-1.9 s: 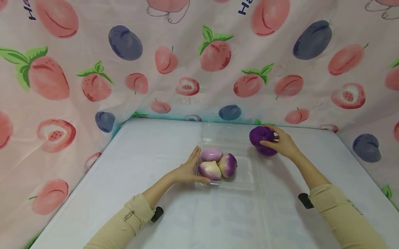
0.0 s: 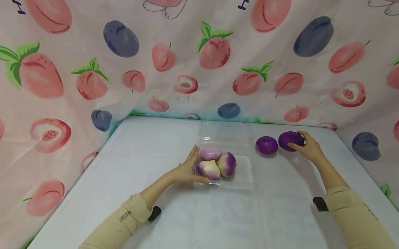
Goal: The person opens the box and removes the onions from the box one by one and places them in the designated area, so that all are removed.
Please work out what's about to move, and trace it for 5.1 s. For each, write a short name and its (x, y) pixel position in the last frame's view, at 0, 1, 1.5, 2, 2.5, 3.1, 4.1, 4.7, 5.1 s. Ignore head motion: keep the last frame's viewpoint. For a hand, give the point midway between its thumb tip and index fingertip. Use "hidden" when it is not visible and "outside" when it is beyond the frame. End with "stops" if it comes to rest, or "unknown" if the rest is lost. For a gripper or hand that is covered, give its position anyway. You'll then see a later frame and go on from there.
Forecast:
right hand: (293, 137) (292, 143) (291, 143) (290, 144) (291, 139) (275, 140) (234, 157) (230, 160) (228, 162)

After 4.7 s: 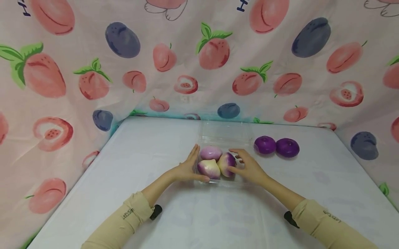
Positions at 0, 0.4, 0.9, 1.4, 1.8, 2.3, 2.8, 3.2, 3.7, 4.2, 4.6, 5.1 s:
cream and purple onion: (227, 164) (227, 164) (229, 163) (229, 164) (229, 163) (232, 157) (233, 157) (234, 158) (235, 154) (237, 152) (245, 149) (258, 142)
right hand: (229, 159) (228, 161) (230, 160) (230, 161) (231, 159) (234, 153) (234, 157) (235, 158) (234, 153) (237, 150) (245, 147) (259, 141)

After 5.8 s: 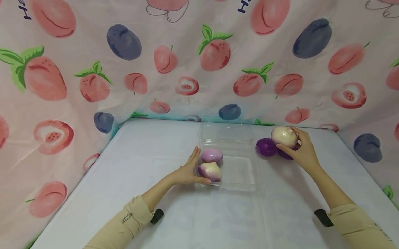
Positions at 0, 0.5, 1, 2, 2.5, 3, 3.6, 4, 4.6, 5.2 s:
cream and purple onion: (284, 137) (301, 137) (310, 139) (313, 145) (311, 150) stops
right hand: (285, 136) (302, 133) (311, 136) (315, 144) (314, 148) (314, 147) (314, 141) (305, 134) (281, 137) (252, 146)

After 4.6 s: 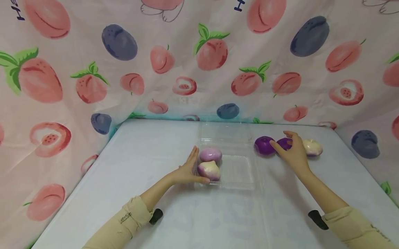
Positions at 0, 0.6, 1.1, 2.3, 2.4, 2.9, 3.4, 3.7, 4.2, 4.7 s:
cream and purple onion: (209, 171) (209, 171) (209, 171) (210, 171) (210, 171) (210, 170) (212, 169) (216, 168) (229, 159) (247, 155)
right hand: (279, 136) (250, 145) (226, 156) (213, 168) (213, 168) (212, 167) (216, 164) (219, 163) (234, 154) (252, 150)

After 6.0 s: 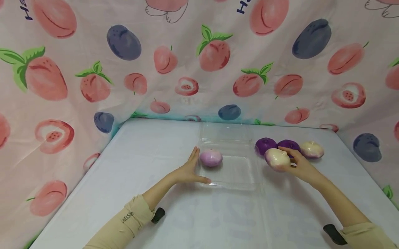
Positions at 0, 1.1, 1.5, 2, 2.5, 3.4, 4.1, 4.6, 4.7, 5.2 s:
cream and purple onion: (277, 159) (272, 167) stops
right hand: (279, 156) (271, 165) (271, 166) (271, 163) (261, 155) (234, 150) (216, 151) (211, 157) stops

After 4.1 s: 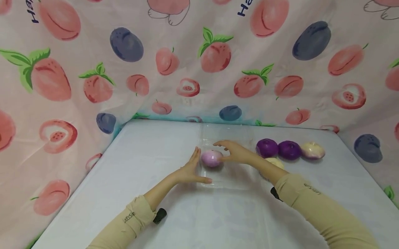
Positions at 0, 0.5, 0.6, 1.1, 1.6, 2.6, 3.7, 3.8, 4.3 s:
light purple onion: (212, 159) (212, 159) (212, 159) (212, 159) (217, 157) (213, 166) (215, 168) (217, 168) (229, 161)
right hand: (217, 152) (212, 157) (211, 158) (213, 158) (218, 155) (222, 159) (211, 165) (213, 165) (225, 159)

